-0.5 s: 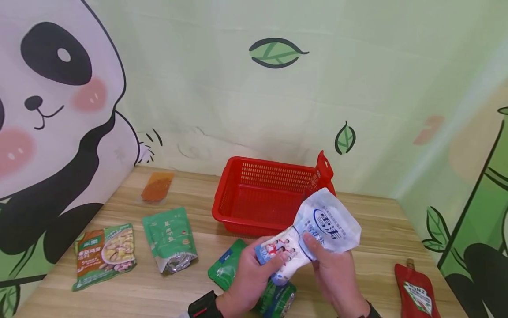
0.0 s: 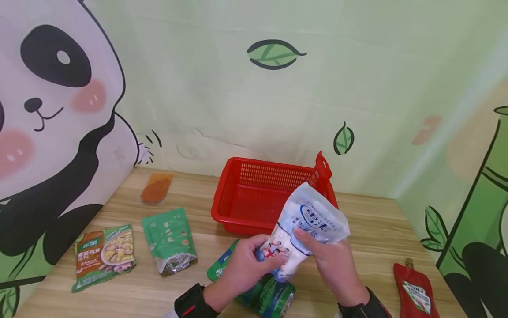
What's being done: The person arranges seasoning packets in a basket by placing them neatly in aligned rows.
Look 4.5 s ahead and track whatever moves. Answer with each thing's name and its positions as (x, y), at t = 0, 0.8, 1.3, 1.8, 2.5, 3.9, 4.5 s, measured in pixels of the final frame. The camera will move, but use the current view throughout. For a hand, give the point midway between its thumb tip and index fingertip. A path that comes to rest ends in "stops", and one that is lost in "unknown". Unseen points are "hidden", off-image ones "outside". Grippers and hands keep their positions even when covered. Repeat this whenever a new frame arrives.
white and blue salt pouch: (300, 231) (299, 207) (298, 196) (293, 184) (288, 185) (287, 194) (285, 197)
left hand: (279, 241) (248, 226) stops
right hand: (295, 214) (294, 192) (293, 181) (287, 172) (283, 170) (285, 182) (282, 198)

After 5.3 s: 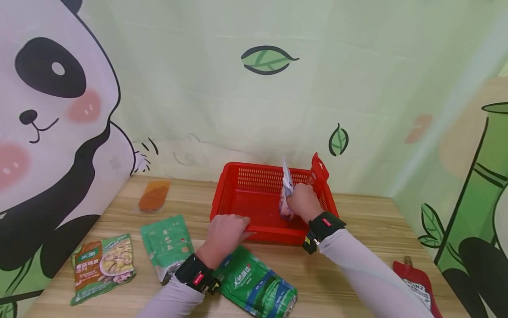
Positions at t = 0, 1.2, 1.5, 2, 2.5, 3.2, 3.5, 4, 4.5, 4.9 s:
right hand: (280, 197) (280, 200) (282, 201) (283, 200) (284, 198) (290, 212) (288, 217) (286, 236) (289, 233) (291, 232)

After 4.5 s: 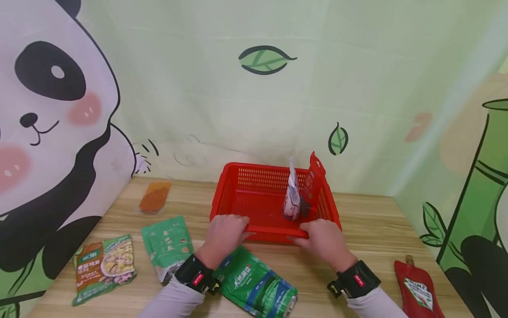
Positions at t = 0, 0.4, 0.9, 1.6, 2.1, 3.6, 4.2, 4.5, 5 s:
left hand: (246, 226) (246, 226) (245, 226) (241, 254) (228, 251) (246, 252) (249, 258) (248, 258) (253, 250)

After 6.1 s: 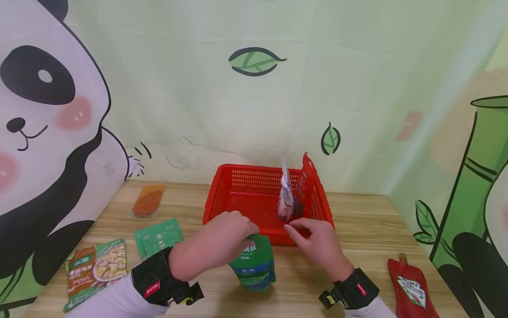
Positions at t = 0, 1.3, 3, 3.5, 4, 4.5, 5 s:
dark green salt pouch with blue stripe: (253, 261) (257, 249) (272, 214) (265, 208) (255, 204) (249, 213) (244, 197)
left hand: (253, 239) (257, 228) (271, 216) (272, 213) (265, 214) (249, 214) (243, 198)
right hand: (281, 222) (248, 248) unknown

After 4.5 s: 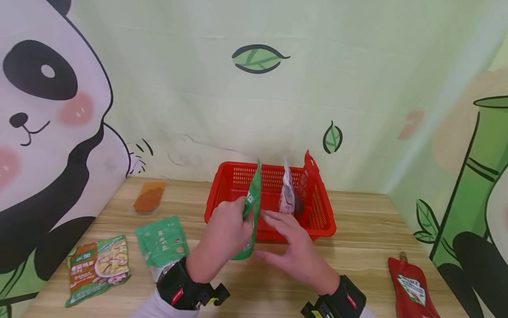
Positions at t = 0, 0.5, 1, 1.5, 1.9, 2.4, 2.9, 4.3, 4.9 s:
dark green salt pouch with blue stripe: (252, 210) (246, 195) (247, 181) (253, 175) (258, 174) (262, 179) (263, 188) (269, 190) (276, 191)
left hand: (252, 211) (246, 196) (246, 181) (251, 176) (256, 175) (261, 176) (263, 184) (269, 178) (275, 184)
right hand: (255, 227) (278, 225) (281, 234) (284, 234) (286, 231) stops

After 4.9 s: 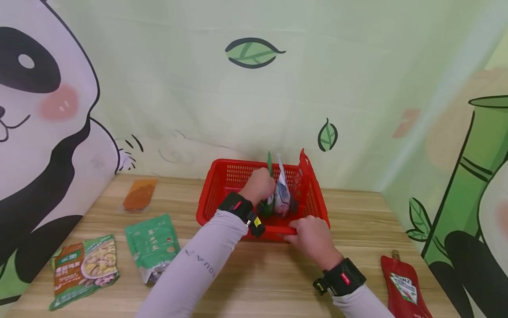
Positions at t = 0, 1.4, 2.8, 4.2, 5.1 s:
left hand: (269, 183) (269, 190) (195, 222) (161, 252) (167, 248)

